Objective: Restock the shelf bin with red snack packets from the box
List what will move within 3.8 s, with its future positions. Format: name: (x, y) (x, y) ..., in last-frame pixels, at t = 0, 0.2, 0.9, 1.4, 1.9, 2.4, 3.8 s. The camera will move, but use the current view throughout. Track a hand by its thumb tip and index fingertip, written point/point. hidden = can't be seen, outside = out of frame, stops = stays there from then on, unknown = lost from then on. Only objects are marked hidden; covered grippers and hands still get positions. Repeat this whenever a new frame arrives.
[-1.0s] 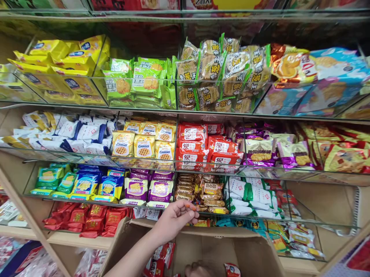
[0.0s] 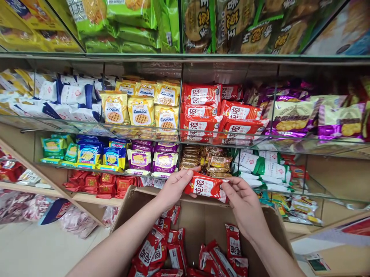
red snack packet: (206, 187) (207, 188) (212, 192) (213, 187) (208, 189) (206, 181) hidden
left hand: (195, 171)/(202, 169) (192, 170)/(200, 167) (202, 172)/(203, 170) (192, 170)/(199, 167) (191, 171)/(196, 168) (184, 169)/(189, 164) (197, 184)/(202, 188)
right hand: (224, 183)/(225, 181) (224, 182)/(223, 182) (233, 185)/(234, 180) (230, 178)/(226, 177) (229, 185)/(227, 181) (220, 188)/(215, 182) (225, 94)/(221, 85)

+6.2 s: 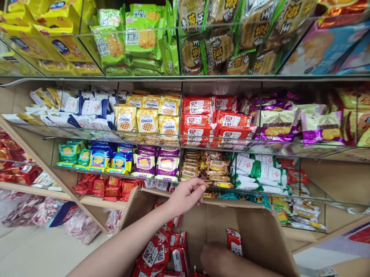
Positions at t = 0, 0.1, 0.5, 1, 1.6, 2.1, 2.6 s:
red snack packet: hidden (211, 270) (197, 189) (204, 186) (195, 177) (196, 173) (197, 182)
left hand: (207, 187)/(208, 190) (204, 184)/(205, 186) (202, 183)/(203, 174) (203, 187)/(201, 174) (194, 175)/(188, 163) (194, 178)/(186, 165) (197, 183)/(193, 177)
right hand: (206, 270)/(214, 272) (201, 263)/(208, 264) (205, 171)/(207, 177) (216, 169)/(217, 177) (209, 188)/(199, 176) (216, 174)/(209, 170) (205, 182)/(206, 176)

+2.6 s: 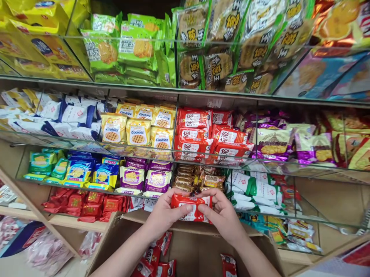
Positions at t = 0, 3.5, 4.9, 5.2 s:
red snack packet: (191, 208) (224, 119) stops
left hand: (191, 206)/(186, 198) (179, 195)/(189, 203) (192, 213)/(184, 186) (185, 209)/(181, 185)

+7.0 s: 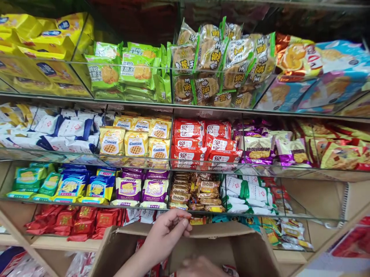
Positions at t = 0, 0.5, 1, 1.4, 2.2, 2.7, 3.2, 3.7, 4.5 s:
red snack packet: hidden hidden (180, 275) (195, 203) (231, 156) (216, 130) (216, 131) (214, 129) (219, 127)
left hand: (189, 220)/(190, 220) (191, 225)/(192, 225) (180, 206)/(190, 213) (191, 196)/(191, 199) (181, 198)/(185, 200) (191, 214)/(192, 216) (194, 220)/(198, 223) (194, 220)/(198, 224) (186, 190)/(196, 179)

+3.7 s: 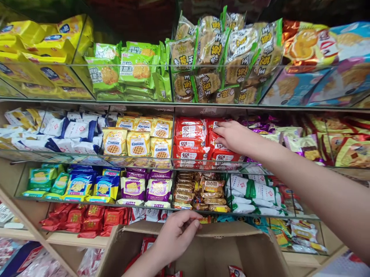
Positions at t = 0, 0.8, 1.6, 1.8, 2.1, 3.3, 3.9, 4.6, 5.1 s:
red snack packet: (217, 127) (223, 125) (223, 125) (223, 125) (223, 125) (223, 125) (223, 125) (221, 128) (227, 133)
left hand: (199, 221)/(203, 225) (189, 191)/(199, 180) (207, 162)/(197, 135) (209, 163)/(199, 134) (208, 155)/(199, 134) (193, 133)/(198, 125) (205, 130)/(208, 122) (215, 144)/(216, 137) (212, 140)/(214, 140)
right hand: (215, 139)/(215, 136) (210, 140)/(203, 137) (210, 135)/(203, 136) (223, 136)/(217, 133) (235, 142)/(223, 142) (219, 140)/(217, 143) (222, 145)/(217, 140) (222, 130)/(222, 126) (232, 132)/(226, 130)

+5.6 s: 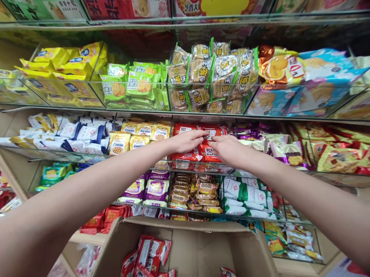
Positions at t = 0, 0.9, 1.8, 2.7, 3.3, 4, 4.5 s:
left hand: (204, 140)/(208, 135) (208, 141)/(213, 141) (207, 145)/(208, 139) (208, 157)/(209, 139) (208, 148)/(210, 145) (206, 166)/(194, 141) outside
right hand: (213, 149)/(211, 149) (221, 152)/(216, 146) (213, 163)/(217, 144) (211, 164)/(213, 143) (220, 152)/(216, 143) (178, 257)/(180, 254) unknown

